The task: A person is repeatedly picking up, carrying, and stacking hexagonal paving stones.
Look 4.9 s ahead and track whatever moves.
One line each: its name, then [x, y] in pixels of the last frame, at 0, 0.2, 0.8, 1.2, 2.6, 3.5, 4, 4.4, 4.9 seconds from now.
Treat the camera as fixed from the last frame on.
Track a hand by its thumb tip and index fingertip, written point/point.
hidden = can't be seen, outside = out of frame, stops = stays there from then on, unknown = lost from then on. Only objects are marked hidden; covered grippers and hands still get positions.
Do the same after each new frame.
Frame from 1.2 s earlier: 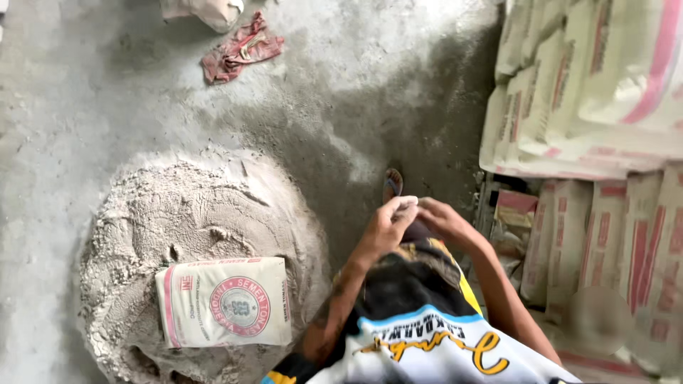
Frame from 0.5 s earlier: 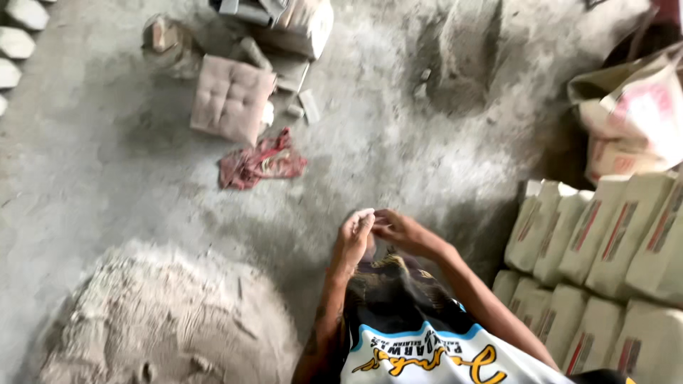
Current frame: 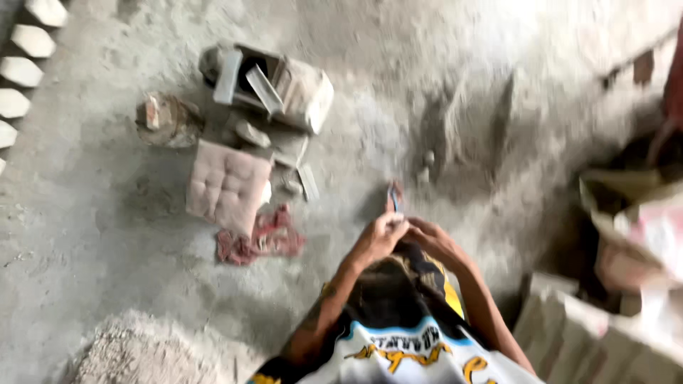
left hand: [413, 222]/[406, 217] [400, 119]/[396, 126] outside outside outside outside outside outside outside
right hand: [401, 226]/[395, 219] [396, 109]/[391, 114] outside outside outside outside outside outside outside

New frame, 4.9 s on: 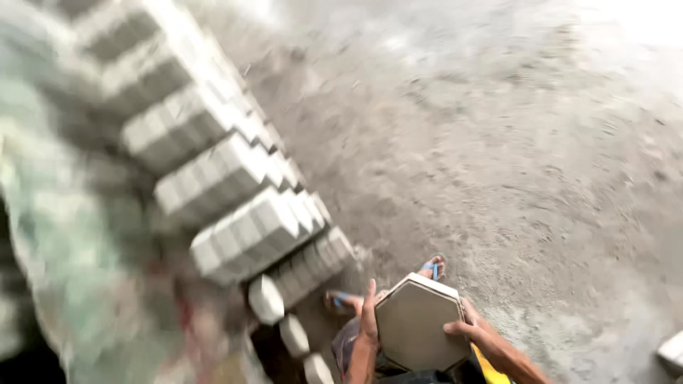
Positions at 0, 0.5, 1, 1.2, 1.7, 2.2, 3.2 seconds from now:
grey hexagonal paving stone: [420, 324] [646, 307] outside outside outside outside outside
left hand: [368, 280]/[385, 286] [587, 237]/[605, 269] outside outside outside outside outside
right hand: [445, 324]/[439, 295] outside/[651, 310] outside outside outside outside outside

